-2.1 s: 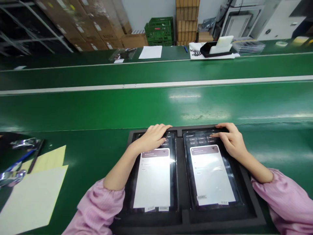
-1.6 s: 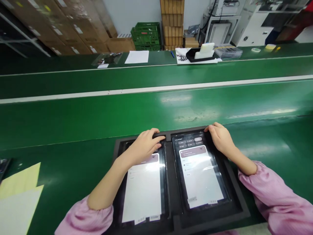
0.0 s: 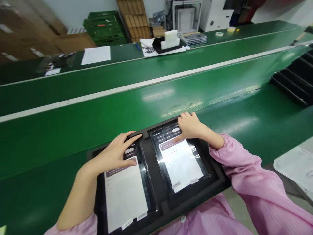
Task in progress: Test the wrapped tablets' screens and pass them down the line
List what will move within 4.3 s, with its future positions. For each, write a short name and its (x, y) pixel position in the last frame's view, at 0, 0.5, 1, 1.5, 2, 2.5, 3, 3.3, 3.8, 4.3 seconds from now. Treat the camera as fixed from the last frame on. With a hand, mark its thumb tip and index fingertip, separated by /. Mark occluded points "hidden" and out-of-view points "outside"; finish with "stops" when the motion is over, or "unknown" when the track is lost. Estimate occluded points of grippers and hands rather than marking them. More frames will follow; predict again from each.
black foam tray with two wrapped tablets: (155, 175) (158, 172) (157, 170) (157, 169) (158, 169) (158, 168) (158, 168) (158, 168) (159, 168) (162, 167)
left hand: (136, 157)/(140, 136) (137, 150)/(142, 138) (141, 173)/(145, 136) (138, 143)/(139, 138) (141, 154)/(143, 148) (140, 152)/(145, 152) (140, 153)/(144, 150) (141, 153)/(144, 149) (140, 154)/(143, 150) (110, 151)/(110, 142)
right hand: (173, 139)/(181, 124) (176, 125)/(179, 122) (182, 146)/(179, 129) (183, 146)/(179, 132) (193, 131)/(190, 131) (194, 132)/(192, 135) (195, 132)/(191, 133) (195, 132)/(188, 129) (196, 131)/(188, 129) (195, 131)/(189, 122)

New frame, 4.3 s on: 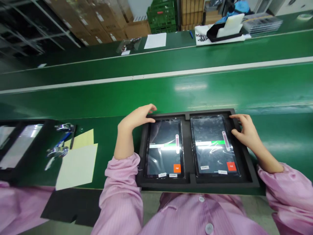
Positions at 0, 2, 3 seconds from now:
black foam tray with two wrapped tablets: (190, 149) (188, 158) (189, 155)
left hand: (157, 120)/(158, 114) (144, 169)/(138, 151) (180, 143)/(181, 129)
right hand: (233, 129)/(229, 118) (238, 140)/(240, 124) (216, 187)/(208, 171)

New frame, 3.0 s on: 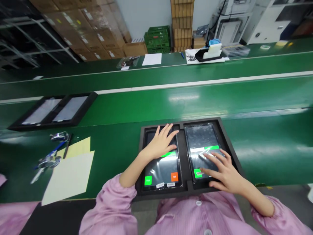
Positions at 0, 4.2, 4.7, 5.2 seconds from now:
black foam tray with two wrapped tablets and a white sticker: (58, 110) (76, 112) (97, 112) (108, 107)
left hand: (176, 145)/(177, 132) (124, 117)/(120, 116) (149, 114)/(148, 117) (154, 115)/(156, 116)

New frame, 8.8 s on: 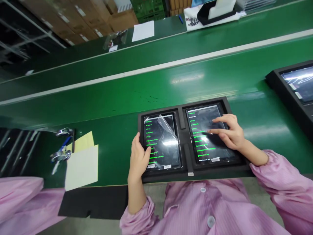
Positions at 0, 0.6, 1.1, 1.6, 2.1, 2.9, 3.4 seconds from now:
black foam tray with two wrapped tablets and a white sticker: (185, 140) (185, 139) (185, 142) (184, 114) (183, 114) stops
left hand: (149, 145)/(139, 133) (152, 148)/(154, 140) (152, 147)/(154, 139) (154, 113)/(156, 108) (171, 94)/(172, 93) (161, 91)/(166, 94) (161, 86)/(166, 88)
right hand: (221, 135)/(207, 132) (212, 133)/(202, 132) (222, 122)/(212, 116) (220, 91)/(214, 85) (207, 87)/(204, 86) (216, 79)/(207, 86) (213, 80)/(205, 88)

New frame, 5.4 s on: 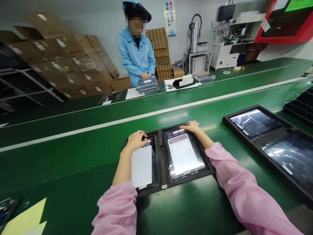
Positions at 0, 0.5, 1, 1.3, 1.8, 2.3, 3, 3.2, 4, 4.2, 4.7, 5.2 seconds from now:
left hand: (147, 140)/(146, 138) (145, 134)/(144, 138) (148, 138)/(146, 138) (147, 141)/(146, 138) (143, 135)/(148, 138) (152, 158)/(148, 130) (142, 157)/(131, 135) (137, 170)/(127, 158) (146, 137)/(150, 136) (134, 137)/(138, 139) (133, 140)/(133, 139) (135, 137)/(139, 135)
right hand: (177, 128)/(184, 126) (176, 128)/(183, 125) (176, 124)/(184, 126) (177, 135)/(185, 128) (191, 130)/(192, 124) (189, 142)/(186, 147) (194, 136)/(187, 140) (192, 134)/(185, 139) (173, 167)/(169, 165) (174, 164)/(169, 163) stops

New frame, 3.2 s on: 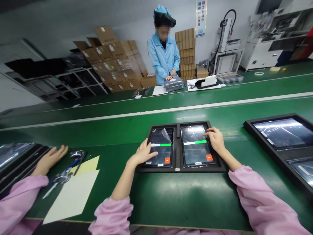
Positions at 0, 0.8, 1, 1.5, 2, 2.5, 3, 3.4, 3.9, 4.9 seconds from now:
left hand: (157, 152)/(150, 142) (167, 127)/(170, 128) (158, 126)/(160, 128) (156, 128)/(156, 128) (158, 126)/(161, 126) (167, 128)/(169, 128) (174, 130)/(173, 129) (173, 130)/(173, 130) stops
right hand: (209, 132)/(201, 136) (187, 157)/(183, 154) (188, 154)/(184, 153) (189, 153)/(185, 153) (189, 153)/(185, 153) (188, 154)/(185, 154) (187, 155)/(184, 154) (184, 157)/(184, 154) (192, 143)/(190, 148) (190, 159)/(189, 163)

